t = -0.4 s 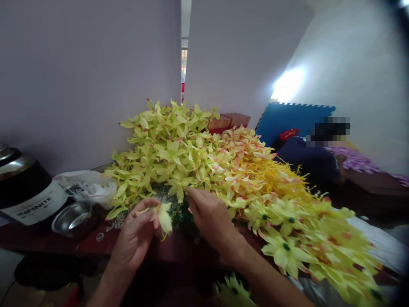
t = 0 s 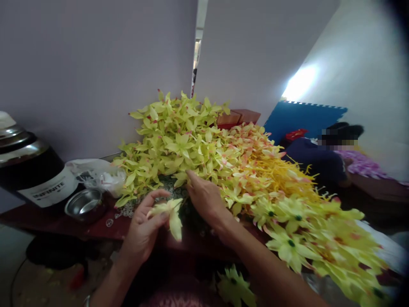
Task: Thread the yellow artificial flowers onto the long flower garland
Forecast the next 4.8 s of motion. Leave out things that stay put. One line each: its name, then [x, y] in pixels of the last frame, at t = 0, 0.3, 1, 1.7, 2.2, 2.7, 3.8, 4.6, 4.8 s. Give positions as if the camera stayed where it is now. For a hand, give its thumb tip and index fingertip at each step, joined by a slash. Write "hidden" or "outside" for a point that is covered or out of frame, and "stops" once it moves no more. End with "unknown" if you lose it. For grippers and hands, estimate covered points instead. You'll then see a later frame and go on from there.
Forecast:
yellow artificial flower head: [170, 212] [170, 213] [173, 214] [167, 214] [170, 215] [175, 222] [178, 221] [183, 222] [182, 222]
yellow-green fabric petal layer: [182, 177] [192, 178] [190, 213] [181, 215] [190, 214] [186, 221] [179, 221] hidden hidden
left hand: [171, 212]/[168, 195] [172, 214]/[169, 196] [176, 215]/[172, 200] [176, 217]/[173, 201] [177, 218]/[173, 204] [185, 226]/[180, 206] [186, 221]/[178, 197] [186, 231]/[183, 200] [188, 229]/[180, 197]
right hand: [190, 184]/[186, 174] [203, 180]/[200, 175] [197, 208]/[187, 203] [197, 214]/[187, 206] [209, 218]/[197, 208] [203, 223]/[192, 218] [190, 234]/[183, 214] [198, 230]/[188, 211] [196, 232]/[186, 211]

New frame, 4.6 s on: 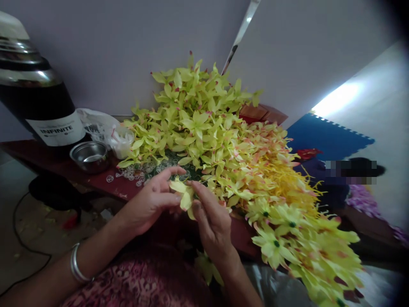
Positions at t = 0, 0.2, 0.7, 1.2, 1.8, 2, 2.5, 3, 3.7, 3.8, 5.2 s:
yellow artificial flower head: [183, 194] [181, 193] [177, 193] [178, 187] [182, 188] [183, 191] [175, 182] [178, 180] [177, 186] stops
left hand: [184, 201]/[186, 174] [187, 200]/[185, 170] [184, 199]/[180, 173] [187, 191]/[182, 169] [178, 169]/[180, 171] [179, 170]/[182, 174] [191, 188]/[182, 173] [183, 179]/[177, 168] [177, 188]/[177, 172] [177, 188]/[177, 172] [181, 187]/[178, 174]
right hand: [195, 205]/[191, 184] [193, 205]/[189, 183] [190, 207]/[188, 186] [186, 203]/[183, 185] [207, 205]/[208, 184] [208, 205]/[206, 187] [183, 200]/[178, 182] [249, 186]/[243, 175] [235, 172]/[233, 177] [239, 170]/[238, 174] [219, 177]/[211, 180]

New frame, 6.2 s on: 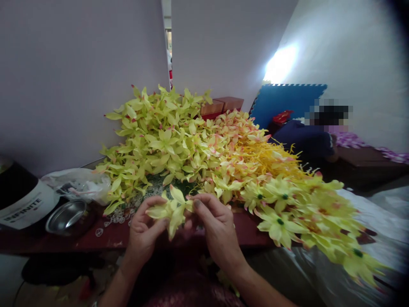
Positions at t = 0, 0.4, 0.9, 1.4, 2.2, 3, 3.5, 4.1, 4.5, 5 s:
yellow artificial flower head: [167, 213] [170, 215] [173, 218] [172, 219] [179, 229] [178, 234] [177, 235] [178, 229] [177, 226] [177, 230]
left hand: [170, 216]/[164, 204] [173, 218]/[166, 203] [177, 222]/[166, 201] [183, 225]/[170, 201] [178, 233]/[172, 206] [174, 244]/[169, 210] [177, 248]/[169, 208] [185, 242]/[170, 208] [179, 236]/[164, 206] [184, 242]/[172, 209]
right hand: [193, 200]/[190, 204] [191, 207]/[189, 209] [194, 216]/[189, 202] [192, 228]/[176, 213] [198, 231]/[185, 213] [205, 237]/[193, 224] [199, 237]/[187, 225] [198, 237]/[191, 222] [205, 239]/[196, 224] [199, 241]/[185, 229]

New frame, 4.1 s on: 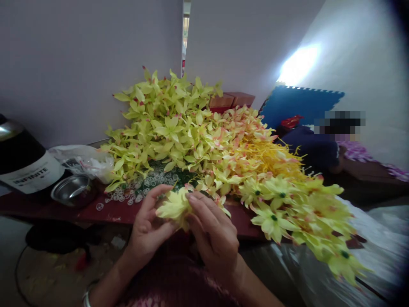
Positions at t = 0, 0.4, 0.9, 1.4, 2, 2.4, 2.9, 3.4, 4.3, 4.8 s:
left hand: [182, 220]/[170, 189] [176, 214]/[164, 187] [180, 221]/[171, 190] [183, 218]/[173, 189] [188, 218]/[174, 191] [183, 212]/[167, 192] [178, 205]/[176, 189] [174, 199]/[175, 189] [184, 216]/[177, 194] [182, 218]/[175, 203]
right hand: [194, 217]/[190, 200] [200, 220]/[194, 203] [194, 221]/[183, 207] [195, 222]/[183, 208] [194, 223]/[181, 207] [188, 224]/[175, 209] [186, 215]/[174, 203] [191, 214]/[181, 198] [192, 212]/[181, 203] [191, 193]/[185, 182]

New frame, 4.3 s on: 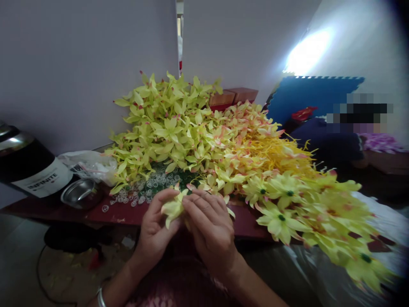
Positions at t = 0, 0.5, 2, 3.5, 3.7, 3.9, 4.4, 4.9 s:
yellow artificial flower head: [174, 207] [180, 213] [167, 206] [168, 211] [166, 209] [162, 208] [147, 211] [125, 214]
left hand: [183, 217]/[176, 195] [181, 219]/[175, 205] [174, 216]/[166, 205] [171, 214]/[168, 208] [168, 212]/[164, 206] [170, 213]/[164, 207] [155, 217]/[150, 210] [128, 211]/[121, 207]
right hand: [191, 213]/[179, 204] [189, 194]/[184, 183] [180, 215]/[170, 204] [181, 198]/[177, 192] [190, 201]/[183, 188] [182, 217]/[168, 207] [167, 224]/[152, 212] [144, 179]/[137, 176]

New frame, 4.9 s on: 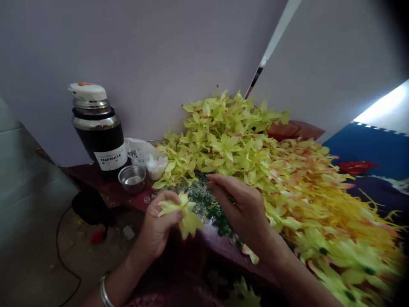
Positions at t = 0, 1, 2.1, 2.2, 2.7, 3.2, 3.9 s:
yellow artificial flower head: [182, 213] [164, 203] [162, 196] [161, 196] [162, 192] [169, 199] [172, 203]
thin pale pink glue stick: hidden [158, 131] [174, 133] [178, 132] [201, 152] [215, 171] [219, 175]
left hand: [187, 212]/[177, 204] [165, 199]/[156, 195] [163, 193]/[156, 188] [162, 191]/[155, 186] [163, 190]/[154, 185] [169, 196]/[160, 187] [172, 201]/[164, 191]
right hand: [213, 187]/[205, 181] [161, 142]/[160, 149] [175, 134]/[179, 139] [181, 131]/[185, 136] [211, 148]/[216, 153] [220, 167]/[222, 171] [223, 171]/[225, 174]

